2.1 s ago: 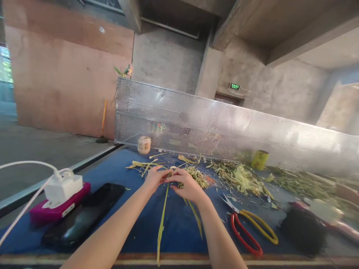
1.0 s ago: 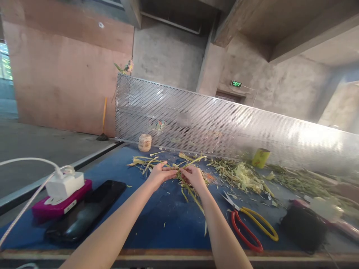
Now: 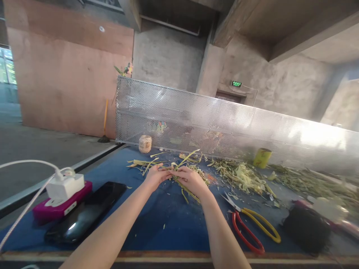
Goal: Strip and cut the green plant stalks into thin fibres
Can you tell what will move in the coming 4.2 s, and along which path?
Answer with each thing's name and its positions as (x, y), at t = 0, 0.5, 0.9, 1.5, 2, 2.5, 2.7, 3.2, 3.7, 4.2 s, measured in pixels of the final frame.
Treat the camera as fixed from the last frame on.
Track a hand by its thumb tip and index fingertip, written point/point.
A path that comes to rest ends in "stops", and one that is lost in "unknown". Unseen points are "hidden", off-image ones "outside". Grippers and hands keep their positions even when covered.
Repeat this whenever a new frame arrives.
left hand: (171, 171)/(164, 162) (178, 175)/(168, 163) (182, 181)/(173, 162) (181, 177)/(169, 163) (183, 177)/(173, 163) (184, 177)/(175, 160) (183, 176)/(175, 159) (181, 173)/(172, 160) (183, 176)/(176, 164) (182, 177)/(176, 164)
right hand: (178, 178)/(169, 174) (180, 170)/(177, 170) (181, 169)/(179, 169) (182, 172)/(182, 172) (180, 173)/(181, 171) (178, 172)/(180, 173) (180, 169)/(180, 170) (180, 168)/(185, 163) (178, 171)/(175, 171) (178, 172)/(176, 171)

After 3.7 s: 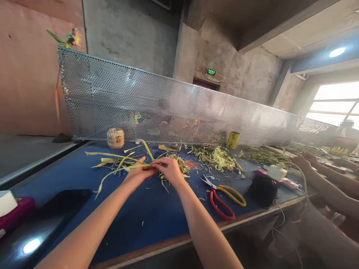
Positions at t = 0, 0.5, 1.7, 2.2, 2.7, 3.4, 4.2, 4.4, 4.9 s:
green plant stalk with long leaf strips: (151, 165) (154, 165) (159, 165) (156, 163) (156, 165) (159, 166) (158, 162) (157, 164) (149, 169)
left hand: (160, 169)/(152, 157) (159, 169)/(153, 157) (163, 172)/(164, 165) (161, 169)/(162, 161) (163, 169)/(162, 163) (160, 169)/(161, 162) (159, 165)/(159, 162) (158, 165)/(158, 162) (155, 171)/(155, 169)
right hand: (154, 165)/(151, 165) (154, 165)/(152, 164) (162, 156)/(161, 151) (164, 157)/(173, 164) (164, 158)/(173, 158) (164, 160)/(170, 157) (163, 159)/(172, 152) (162, 161)/(171, 152) (151, 173)/(153, 164)

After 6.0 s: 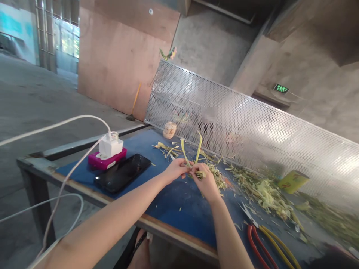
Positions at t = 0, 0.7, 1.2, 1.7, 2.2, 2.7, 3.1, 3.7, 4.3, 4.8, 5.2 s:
green plant stalk with long leaf strips: (191, 167) (190, 167) (190, 166) (190, 166) (186, 161) (184, 160) (179, 158) (188, 162) (195, 165) stops
left hand: (194, 168)/(194, 166) (192, 167)/(192, 165) (190, 170)/(194, 165) (192, 166)/(191, 163) (188, 160)/(188, 157) (187, 157)/(185, 154) (182, 153)/(180, 152) (192, 159)/(189, 156) (199, 166)/(190, 153) (197, 163)/(186, 149) (199, 168)/(189, 151)
right hand: (194, 173)/(194, 175) (191, 173)/(192, 171) (190, 172)/(191, 170) (201, 164)/(200, 163) (191, 171)/(195, 171) (184, 174)/(184, 179) (183, 202)/(186, 208) (201, 162)/(199, 166) (198, 165)/(195, 163) (200, 163)/(201, 164) (200, 164)/(201, 165)

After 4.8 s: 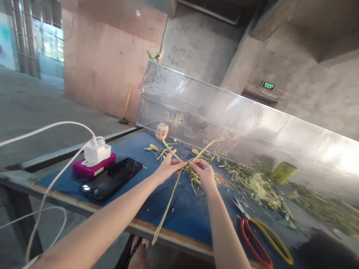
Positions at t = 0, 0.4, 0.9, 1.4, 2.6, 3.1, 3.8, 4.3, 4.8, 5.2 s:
left hand: (187, 163)/(177, 150) (190, 167)/(180, 152) (190, 169)/(183, 151) (187, 165)/(177, 148) (185, 159)/(174, 142) (183, 156)/(170, 141) (191, 173)/(185, 156) (188, 163)/(180, 148) (191, 166)/(187, 152) (191, 166)/(187, 151)
right hand: (190, 163)/(192, 164) (191, 163)/(192, 164) (194, 159)/(194, 162) (188, 167)/(185, 164) (189, 163)/(187, 167) (188, 163)/(189, 169) (192, 162)/(192, 165) (188, 162)/(183, 164) (190, 163)/(189, 163) (194, 160)/(192, 160)

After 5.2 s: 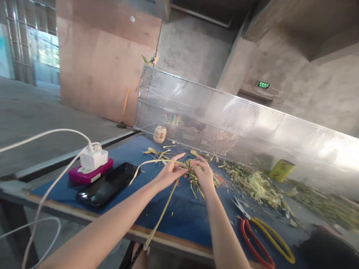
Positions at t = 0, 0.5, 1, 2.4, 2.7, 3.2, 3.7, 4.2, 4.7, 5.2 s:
green plant stalk with long leaf strips: (184, 166) (181, 163) (181, 164) (181, 162) (183, 163) (177, 162) (182, 164) (184, 166) (183, 164) (186, 168)
left hand: (188, 169)/(184, 153) (184, 164)/(177, 148) (184, 164)/(175, 152) (181, 162)/(173, 151) (184, 167)/(176, 151) (178, 161)/(168, 148) (184, 168)/(178, 148) (185, 171)/(189, 168) (185, 166)/(178, 150) (186, 172)/(184, 153)
right hand: (192, 162)/(189, 162) (184, 169)/(184, 162) (186, 168)/(184, 162) (185, 166)/(186, 164) (187, 164)/(188, 168) (185, 173)/(178, 167) (186, 168)/(181, 167) (187, 166)/(185, 161) (196, 161)/(197, 155) (191, 163)/(191, 168)

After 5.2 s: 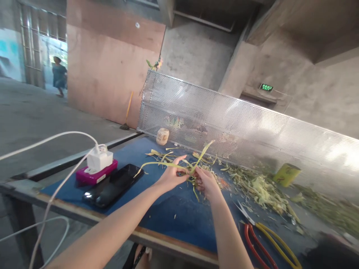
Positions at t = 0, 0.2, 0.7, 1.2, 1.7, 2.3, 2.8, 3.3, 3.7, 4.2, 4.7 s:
green plant stalk with long leaf strips: (190, 170) (190, 173) (186, 169) (185, 166) (186, 168) (188, 169) (186, 168) (187, 168) (178, 164) (174, 164) (186, 166)
left hand: (190, 175)/(187, 156) (190, 177)/(189, 158) (188, 174)/(183, 157) (188, 168)/(186, 158) (190, 173)/(191, 171) (189, 172)/(188, 165) (187, 170)/(184, 163) (184, 168)/(184, 165) (174, 160)/(172, 156) (175, 160)/(173, 154) (182, 166)/(179, 160)
right hand: (194, 166)/(194, 171) (195, 167)/(196, 170) (188, 171)/(185, 169) (192, 168)/(186, 163) (190, 170)/(188, 169) (203, 167)/(197, 161) (193, 170)/(193, 172) (202, 167)/(199, 165) (191, 174)/(187, 173) (175, 195)/(174, 194) (194, 166)/(192, 166)

